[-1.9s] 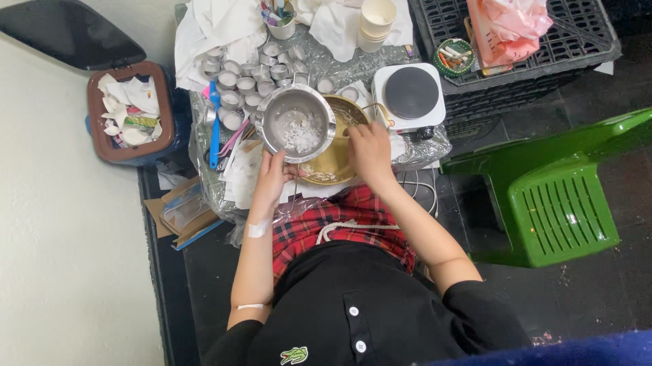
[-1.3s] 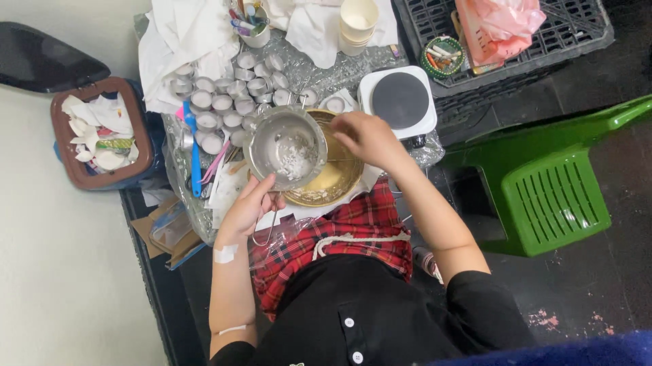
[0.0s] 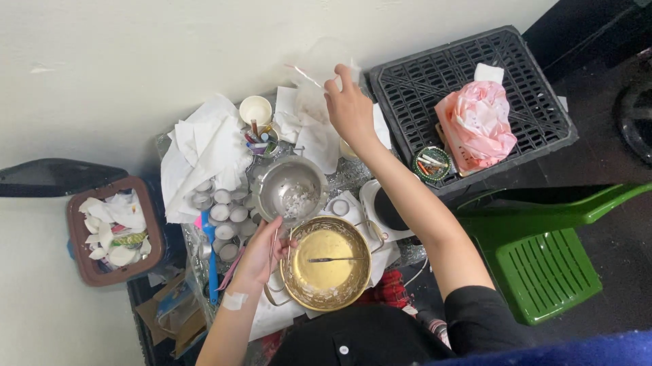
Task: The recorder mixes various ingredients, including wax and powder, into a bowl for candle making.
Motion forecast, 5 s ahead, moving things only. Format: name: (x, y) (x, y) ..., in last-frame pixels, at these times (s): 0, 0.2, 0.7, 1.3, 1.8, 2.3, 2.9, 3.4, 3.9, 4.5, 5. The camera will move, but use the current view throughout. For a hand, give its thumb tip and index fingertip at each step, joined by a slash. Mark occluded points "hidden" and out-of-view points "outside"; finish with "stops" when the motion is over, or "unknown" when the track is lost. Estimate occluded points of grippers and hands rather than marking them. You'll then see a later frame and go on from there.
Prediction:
steel melting pot with wire handle: (290, 190) (278, 176) (220, 201) (262, 228) (314, 266) (335, 277) (278, 236) (206, 215) (258, 194) (258, 238) (251, 286)
clear zip bag: (321, 86) (320, 68) (299, 120) (321, 259) (319, 272) (316, 250) (312, 225) (316, 176) (320, 131) (324, 91) (324, 91)
left hand: (278, 219)/(283, 207) (271, 207)/(270, 193) (215, 253)/(207, 224) (254, 292)/(199, 238) (287, 323)/(293, 275) (293, 319)/(325, 305) (269, 292)/(225, 258) (206, 264)/(215, 244) (248, 234)/(247, 214) (247, 273)/(240, 248) (245, 323)/(234, 297)
right hand: (329, 96)/(331, 87) (334, 77)/(334, 69) (335, 80)/(340, 71) (334, 257)/(335, 255) (339, 244)/(339, 230) (338, 235)/(348, 207) (334, 239)/(338, 239) (352, 175)/(360, 171) unknown

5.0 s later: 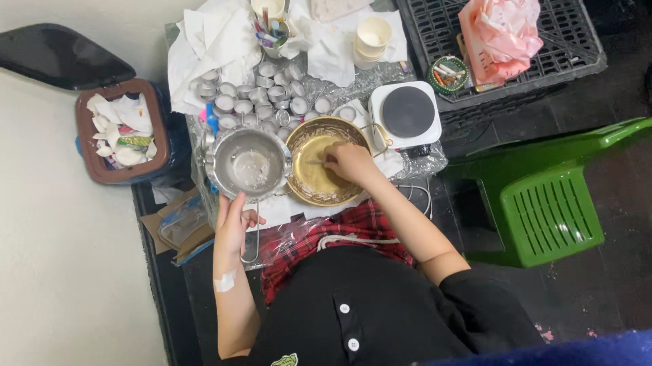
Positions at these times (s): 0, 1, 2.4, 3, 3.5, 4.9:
steel melting pot with wire handle: (249, 165) (236, 183) hidden hidden hidden hidden
gold two-handled pot: (327, 161) (326, 159) (341, 126) (324, 138) (325, 145) (323, 137)
thin metal spatula: (326, 160) (374, 126) (406, 98) (383, 105) (323, 142) (256, 179)
left hand: (241, 193)/(232, 175) (231, 214)/(233, 200) (315, 169)/(307, 154) (288, 194)/(278, 169) (317, 195)/(315, 181) (319, 194)/(318, 183)
right hand: (328, 164)/(327, 157) (359, 153)/(380, 140) (395, 116)/(411, 120) (370, 125)/(385, 114) (319, 151)/(304, 166) (363, 131)/(393, 103)

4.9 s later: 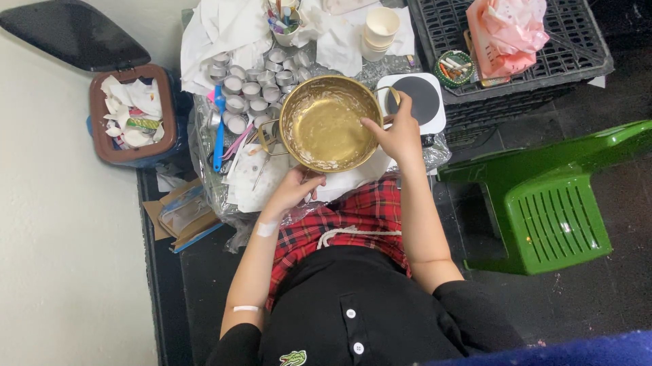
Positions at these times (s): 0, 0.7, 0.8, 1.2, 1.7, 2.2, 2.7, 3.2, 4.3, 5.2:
steel melting pot with wire handle: hidden (276, 75) (253, 46) outside (220, 11) (217, 5) stops
gold two-handled pot: (330, 124) (398, 70) (394, 79) (337, 135) (330, 139) (329, 139) stops
left hand: (322, 181)/(322, 172) (276, 120)/(277, 112) (259, 95)/(259, 86) (231, 28)/(231, 25) (229, 35)/(220, 34) (223, 44)/(194, 24) (376, 156)/(374, 126) (394, 147)/(398, 116) (398, 150)/(403, 123) (386, 152)/(398, 122)
right hand: (369, 120)/(399, 95) (444, 86)/(472, 68) (437, 95)/(465, 77) (380, 128)/(403, 104) (372, 128)/(394, 104) (372, 128)/(393, 108) (422, 135)/(439, 130) (431, 134)/(442, 132) (426, 133)/(434, 133) (429, 134)/(427, 134)

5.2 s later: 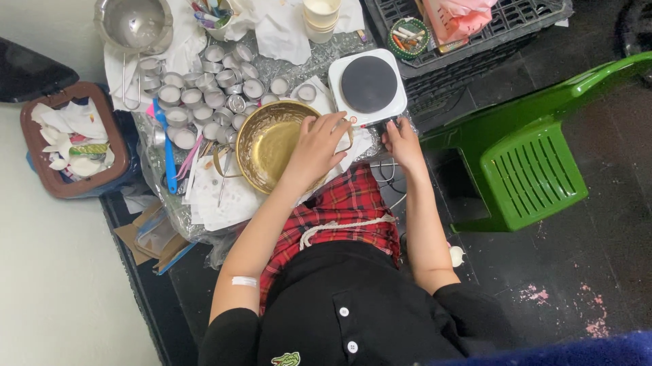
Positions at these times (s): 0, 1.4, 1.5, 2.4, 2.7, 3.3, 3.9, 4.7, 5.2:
white paper tissue: (281, 33) (234, 28) (233, 22) (420, 93) (399, 89) (366, 116) (332, 98) (328, 69) (373, 36)
left hand: (344, 155)/(349, 123) (222, 97)/(200, 75) (225, 75)/(177, 40) (343, 109)/(326, 57) (339, 112)/(327, 54) (327, 98)/(328, 57) (309, 77)/(322, 55) (292, 79)/(290, 52) (284, 81)/(278, 55)
right hand: (388, 124)/(387, 124) outside outside (423, 88)/(430, 72) (392, 105)/(403, 85) (362, 127)/(367, 110) (344, 107)/(333, 77) (325, 72)/(315, 65) (388, 44)/(373, 34)

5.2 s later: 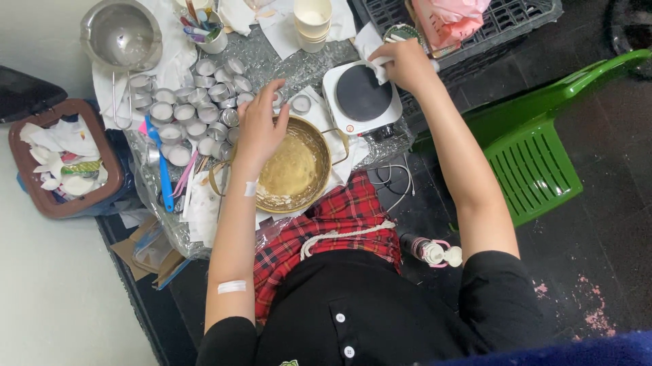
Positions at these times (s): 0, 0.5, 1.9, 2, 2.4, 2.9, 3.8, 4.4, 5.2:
white paper tissue: (374, 53) (404, 73) (253, 53) stops
tealight in aluminium cup: hidden hidden (251, 130) (266, 138) (365, 95) (360, 97) stops
tealight in aluminium cup: (301, 104) (301, 104) (301, 104) (301, 104) (301, 104) (301, 104) (345, 70) (343, 76) (341, 86)
pink tweezers: (184, 175) (184, 175) (184, 175) (184, 175) (184, 175) (184, 175) (184, 175) (189, 170) (195, 161)
left hand: (287, 107)/(281, 81) (287, 117)/(283, 94) (255, 149)/(229, 121) (274, 154)/(246, 125) (283, 173)/(262, 149) (226, 141)/(215, 127) (248, 149)/(239, 130) (199, 173)/(188, 160) (193, 184)/(180, 173)
right hand: (389, 62)/(374, 52) (416, 61)/(411, 42) (264, 139)/(238, 117) (279, 146)/(254, 125) (360, 105)/(365, 80) (310, 104)/(303, 81) (337, 80)/(345, 60) (309, 86)/(308, 73) (240, 160)/(226, 144)

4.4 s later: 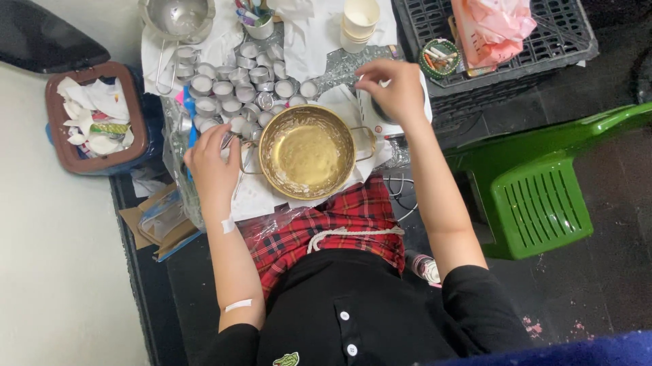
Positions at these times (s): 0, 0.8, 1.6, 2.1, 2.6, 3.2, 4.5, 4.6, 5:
pink tweezers: (221, 144) (230, 134) (323, 129) (320, 129) (318, 138) (314, 148) (345, 127) stops
white plastic spoon: hidden hidden (225, 140) (217, 137) (227, 155) stops
blue silicone spatula: (191, 124) (191, 124) (191, 124) (191, 124) (187, 131) (182, 121) (303, 163) stops
left hand: (239, 142)/(232, 128) (233, 151)/(224, 138) (228, 153)/(220, 147) (214, 160)/(205, 154) (201, 159)/(198, 156) (183, 144)/(174, 143) (294, 187)/(287, 185) (295, 186)/(287, 184) (299, 186)/(291, 185)
right hand: (361, 80)/(363, 68) (282, 137)/(272, 119) (327, 120)/(320, 126) (323, 124)/(318, 131) (322, 130)/(316, 136) (314, 149)/(310, 146) (316, 146)/(333, 128) (316, 145)/(333, 131) (318, 145)/(335, 133)

